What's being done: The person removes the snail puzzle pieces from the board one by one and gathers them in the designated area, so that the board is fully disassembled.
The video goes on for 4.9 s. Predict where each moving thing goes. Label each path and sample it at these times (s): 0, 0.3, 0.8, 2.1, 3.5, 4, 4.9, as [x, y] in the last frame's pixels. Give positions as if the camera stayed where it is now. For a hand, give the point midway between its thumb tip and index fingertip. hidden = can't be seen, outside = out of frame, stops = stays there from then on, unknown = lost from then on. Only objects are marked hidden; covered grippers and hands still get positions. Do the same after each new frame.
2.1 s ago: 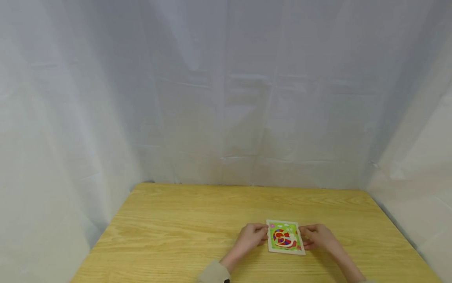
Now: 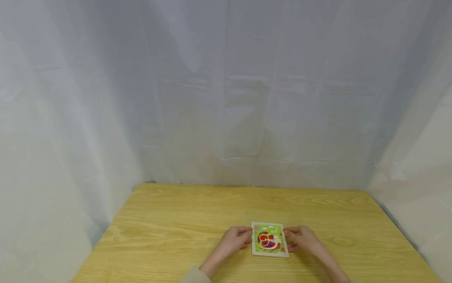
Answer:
wooden snail puzzle board: [269, 239] [266, 240] [263, 241] [251, 244] stops
green puzzle piece with pink spot: [258, 229] [256, 230] [252, 231] [241, 233] stops
green puzzle piece with white clouds: [267, 230] [265, 231] [261, 232] [250, 235] stops
left hand: [245, 228] [243, 229] [239, 229] [227, 232] [220, 224] [219, 221] [227, 220]
right hand: [277, 229] [274, 229] [271, 230] [260, 233] [256, 227] [247, 230] [242, 246]

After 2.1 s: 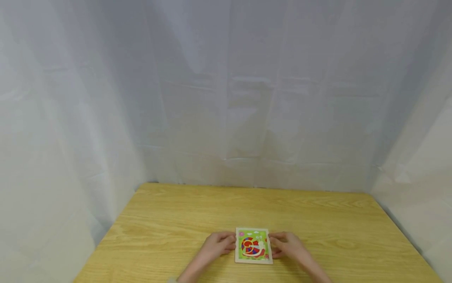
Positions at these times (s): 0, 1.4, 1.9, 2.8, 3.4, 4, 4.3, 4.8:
left hand: [229, 233] [222, 224] [222, 222] [229, 220] [233, 222] stops
right hand: [262, 235] [258, 228] [249, 231] [244, 247] stops

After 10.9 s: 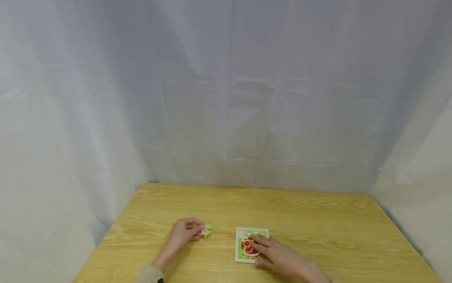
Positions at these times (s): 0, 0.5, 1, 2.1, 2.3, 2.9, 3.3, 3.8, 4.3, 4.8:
green puzzle piece with pink spot: [206, 230] [195, 228] [184, 226] [175, 225] stops
left hand: [199, 224] [189, 222] [178, 219] [170, 220] [169, 220] [168, 219] [169, 214] [183, 208] [200, 207] [219, 210]

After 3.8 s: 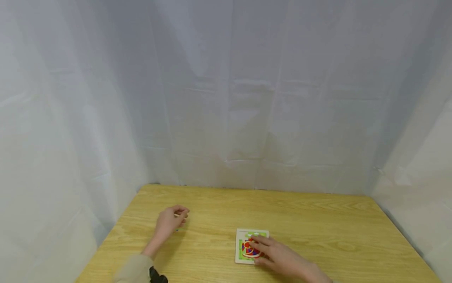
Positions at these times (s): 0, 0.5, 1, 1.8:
left hand: [184, 210] [201, 208] [220, 211] [240, 223]
right hand: [245, 247] [253, 249] stops

